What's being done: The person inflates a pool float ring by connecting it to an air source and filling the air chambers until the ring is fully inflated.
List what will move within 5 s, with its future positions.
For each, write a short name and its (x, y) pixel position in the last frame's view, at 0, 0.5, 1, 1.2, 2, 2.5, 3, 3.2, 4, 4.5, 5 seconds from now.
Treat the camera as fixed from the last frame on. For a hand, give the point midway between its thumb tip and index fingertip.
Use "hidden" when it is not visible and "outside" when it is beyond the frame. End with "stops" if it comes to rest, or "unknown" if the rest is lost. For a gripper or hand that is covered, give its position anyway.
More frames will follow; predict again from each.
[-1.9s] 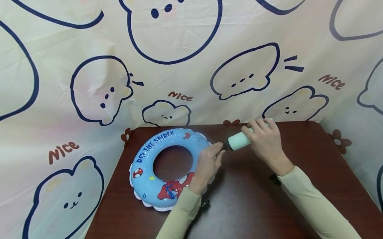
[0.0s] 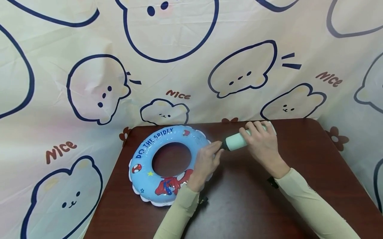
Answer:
mint green hand pump: (245, 138) (259, 136) (275, 131) (277, 131) (256, 137) (248, 139) (247, 138) (254, 138) (273, 134) (254, 137) (246, 139)
right hand: (243, 131) (262, 129) (280, 123) (282, 124) (254, 129) (241, 133) (245, 132) (255, 132) (277, 125) (252, 131) (240, 135)

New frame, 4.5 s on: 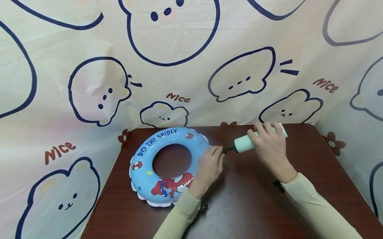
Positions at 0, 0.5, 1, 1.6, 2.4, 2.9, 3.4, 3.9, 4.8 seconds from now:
mint green hand pump: (253, 141) (245, 142) (252, 140) (272, 137) (246, 145) (256, 141) (272, 136) (258, 141) (246, 146)
right hand: (251, 134) (239, 139) (252, 135) (275, 132) (241, 140) (257, 136) (276, 130) (258, 134) (241, 142)

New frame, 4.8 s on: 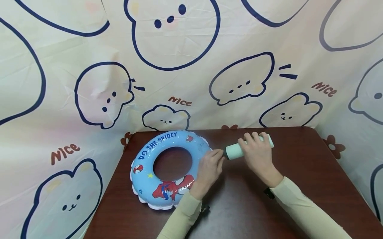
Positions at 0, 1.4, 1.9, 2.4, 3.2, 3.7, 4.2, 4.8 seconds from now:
mint green hand pump: (246, 148) (260, 142) (250, 147) (249, 144) (274, 142) (257, 143) (245, 145) (251, 142)
right hand: (241, 144) (260, 137) (245, 143) (245, 140) (278, 137) (257, 136) (239, 140) (251, 136)

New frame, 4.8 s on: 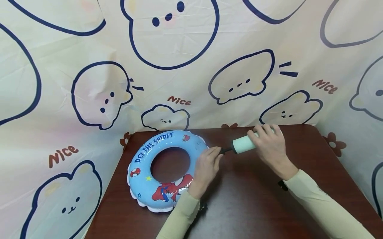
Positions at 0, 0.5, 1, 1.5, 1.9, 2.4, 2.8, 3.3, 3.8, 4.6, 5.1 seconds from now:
mint green hand pump: (251, 141) (264, 141) (266, 139) (250, 143) (242, 145) (249, 139) (262, 137) (269, 135) (251, 141) (243, 142) (257, 140)
right hand: (251, 135) (267, 133) (269, 132) (245, 137) (235, 140) (247, 133) (263, 130) (271, 129) (245, 137) (239, 137) (258, 132)

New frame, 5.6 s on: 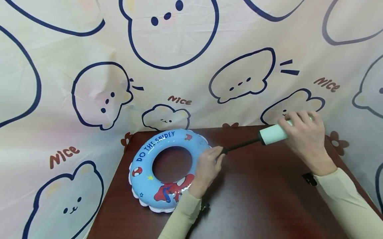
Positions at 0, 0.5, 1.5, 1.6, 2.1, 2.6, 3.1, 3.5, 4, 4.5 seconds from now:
mint green hand pump: (275, 133) (255, 138) (245, 139) (248, 137) (263, 135) (270, 132) (252, 138) (245, 140) (246, 138) (260, 138)
right hand: (279, 124) (254, 129) (241, 132) (245, 131) (266, 125) (272, 123) (247, 132) (237, 134) (242, 131) (262, 130)

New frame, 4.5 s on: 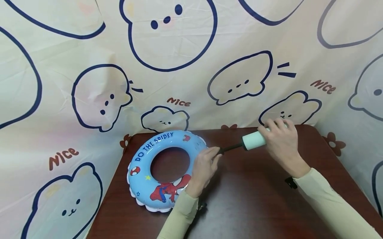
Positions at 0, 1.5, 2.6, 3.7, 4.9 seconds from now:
mint green hand pump: (258, 139) (242, 143) (265, 129) (241, 141) (266, 131)
right hand: (260, 131) (233, 137) (266, 120) (234, 135) (268, 119)

